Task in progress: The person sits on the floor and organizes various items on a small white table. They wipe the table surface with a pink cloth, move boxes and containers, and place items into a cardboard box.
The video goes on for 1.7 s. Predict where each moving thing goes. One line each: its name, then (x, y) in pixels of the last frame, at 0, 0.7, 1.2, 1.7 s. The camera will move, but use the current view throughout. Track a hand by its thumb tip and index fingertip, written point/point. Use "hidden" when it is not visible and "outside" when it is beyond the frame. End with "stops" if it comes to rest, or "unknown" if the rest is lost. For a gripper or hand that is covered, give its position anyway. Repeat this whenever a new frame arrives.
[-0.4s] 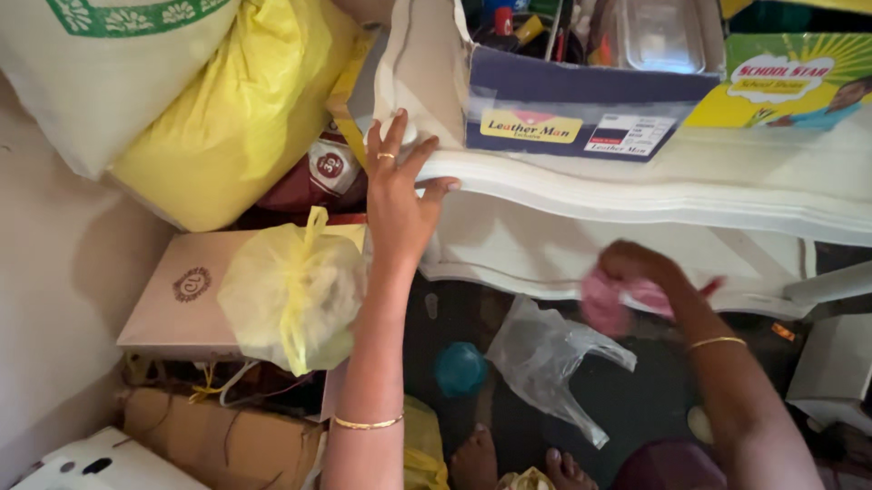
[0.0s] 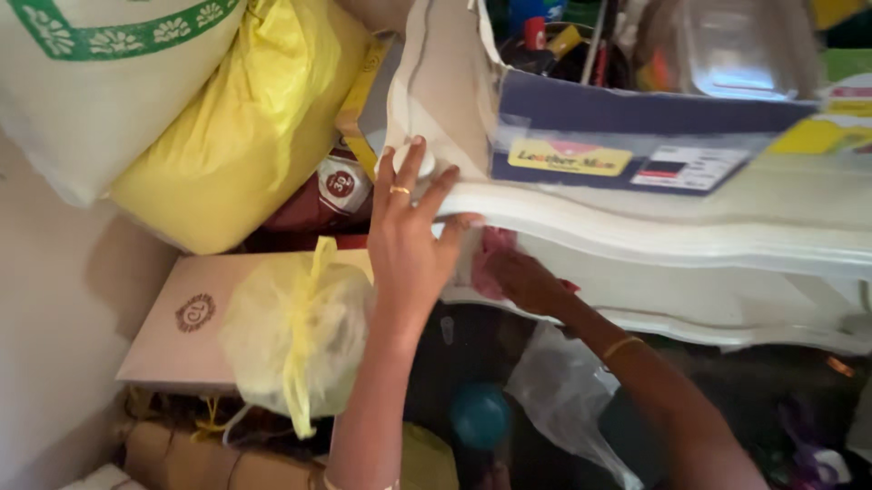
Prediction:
pink cloth: (493, 264) hidden hidden (781, 360)
left hand: (474, 216)/(455, 173) (477, 214)/(443, 168) (478, 216)/(444, 168) (473, 206)/(438, 164)
right hand: (502, 280)/(493, 268) (544, 179)/(545, 169) (626, 222)/(631, 216) (725, 325)/(732, 324)

